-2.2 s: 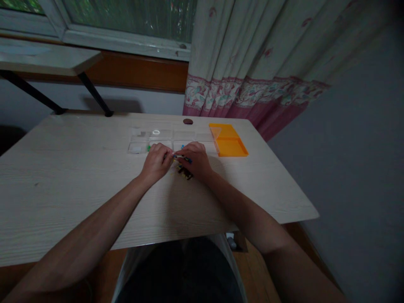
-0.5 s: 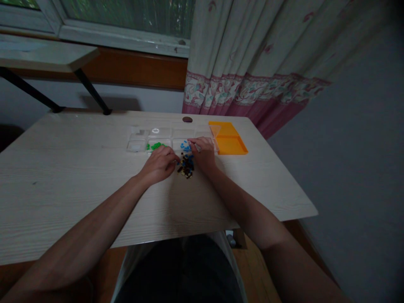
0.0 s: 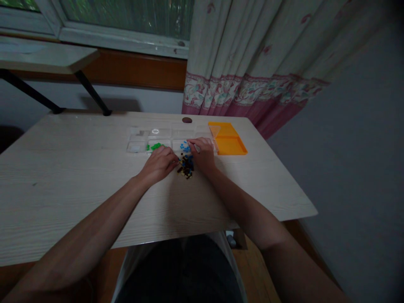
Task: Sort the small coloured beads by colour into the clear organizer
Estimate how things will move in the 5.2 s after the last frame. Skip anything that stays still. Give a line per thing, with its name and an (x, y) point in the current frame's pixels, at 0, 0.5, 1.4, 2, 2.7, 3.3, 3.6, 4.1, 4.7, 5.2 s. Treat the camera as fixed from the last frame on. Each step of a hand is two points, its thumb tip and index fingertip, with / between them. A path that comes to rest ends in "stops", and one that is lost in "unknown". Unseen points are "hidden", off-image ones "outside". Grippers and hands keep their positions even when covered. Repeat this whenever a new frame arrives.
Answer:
small blue bead: (179, 162) (174, 151) (190, 144) hidden hidden hidden hidden hidden hidden hidden
small blue bead: hidden hidden hidden hidden hidden (179, 156) (175, 152) (186, 147) hidden hidden
left hand: (178, 164)/(177, 163) (172, 151)/(170, 154) (169, 149)/(172, 152) (178, 165)/(184, 162) (180, 167)/(183, 162) (177, 157)/(176, 157) (173, 152)/(171, 154) (164, 148)/(163, 150) (163, 156)/(163, 158) (167, 159)/(167, 158)
right hand: (189, 143)/(187, 142) (176, 157)/(175, 151) (190, 143)/(190, 145) (189, 144)/(188, 146) (188, 145)/(187, 147) (186, 146)/(185, 148) (177, 156)/(175, 153) (185, 147)/(185, 147) (191, 143)/(189, 143) (190, 143)/(188, 143)

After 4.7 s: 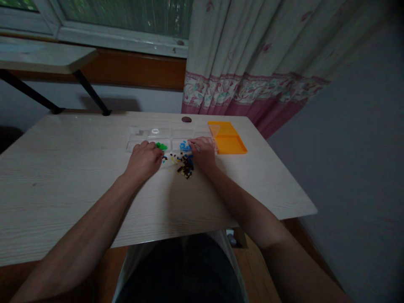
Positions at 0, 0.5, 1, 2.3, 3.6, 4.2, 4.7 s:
small blue bead: (163, 162) hidden hidden (163, 159) (173, 153) (188, 145) hidden
left hand: (163, 155)/(163, 157) (166, 158)/(167, 158) (165, 158)/(165, 158) (160, 161)/(162, 160) (172, 152)/(170, 156) (167, 157)/(168, 155) (169, 159)/(168, 158)
right hand: (190, 143)/(188, 142) (190, 142)/(188, 142) (189, 142)/(187, 143) (189, 143)/(187, 144) (175, 156)/(173, 154) (189, 144)/(189, 146) (191, 143)/(189, 144)

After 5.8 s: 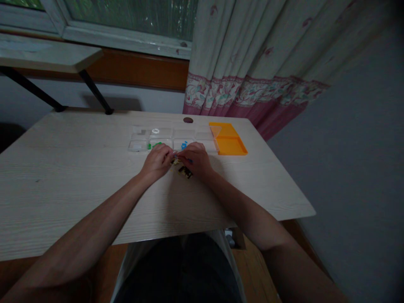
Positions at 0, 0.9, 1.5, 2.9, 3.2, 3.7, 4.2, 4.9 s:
small blue bead: (175, 153) (186, 149) hidden hidden hidden hidden hidden hidden
left hand: (175, 152)/(172, 158) (178, 163)/(181, 159) (175, 162)/(177, 158) (177, 162)/(176, 162) (175, 158)/(175, 159) (177, 165)/(176, 163) (180, 161)/(180, 159) (174, 152)/(173, 154)
right hand: (177, 157)/(176, 157) (186, 150)/(185, 150) (181, 161)/(180, 161) (192, 152)/(194, 154) (195, 156)/(195, 157) (194, 156)/(195, 156) (183, 161)/(182, 162) (194, 159)/(192, 159)

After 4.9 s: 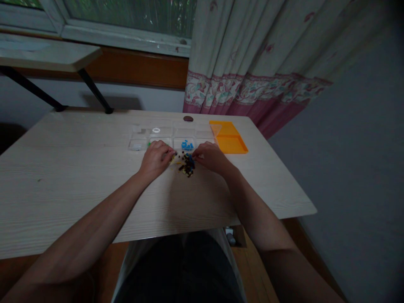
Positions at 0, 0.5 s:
left hand: (174, 151)/(173, 153) (174, 144)/(172, 144)

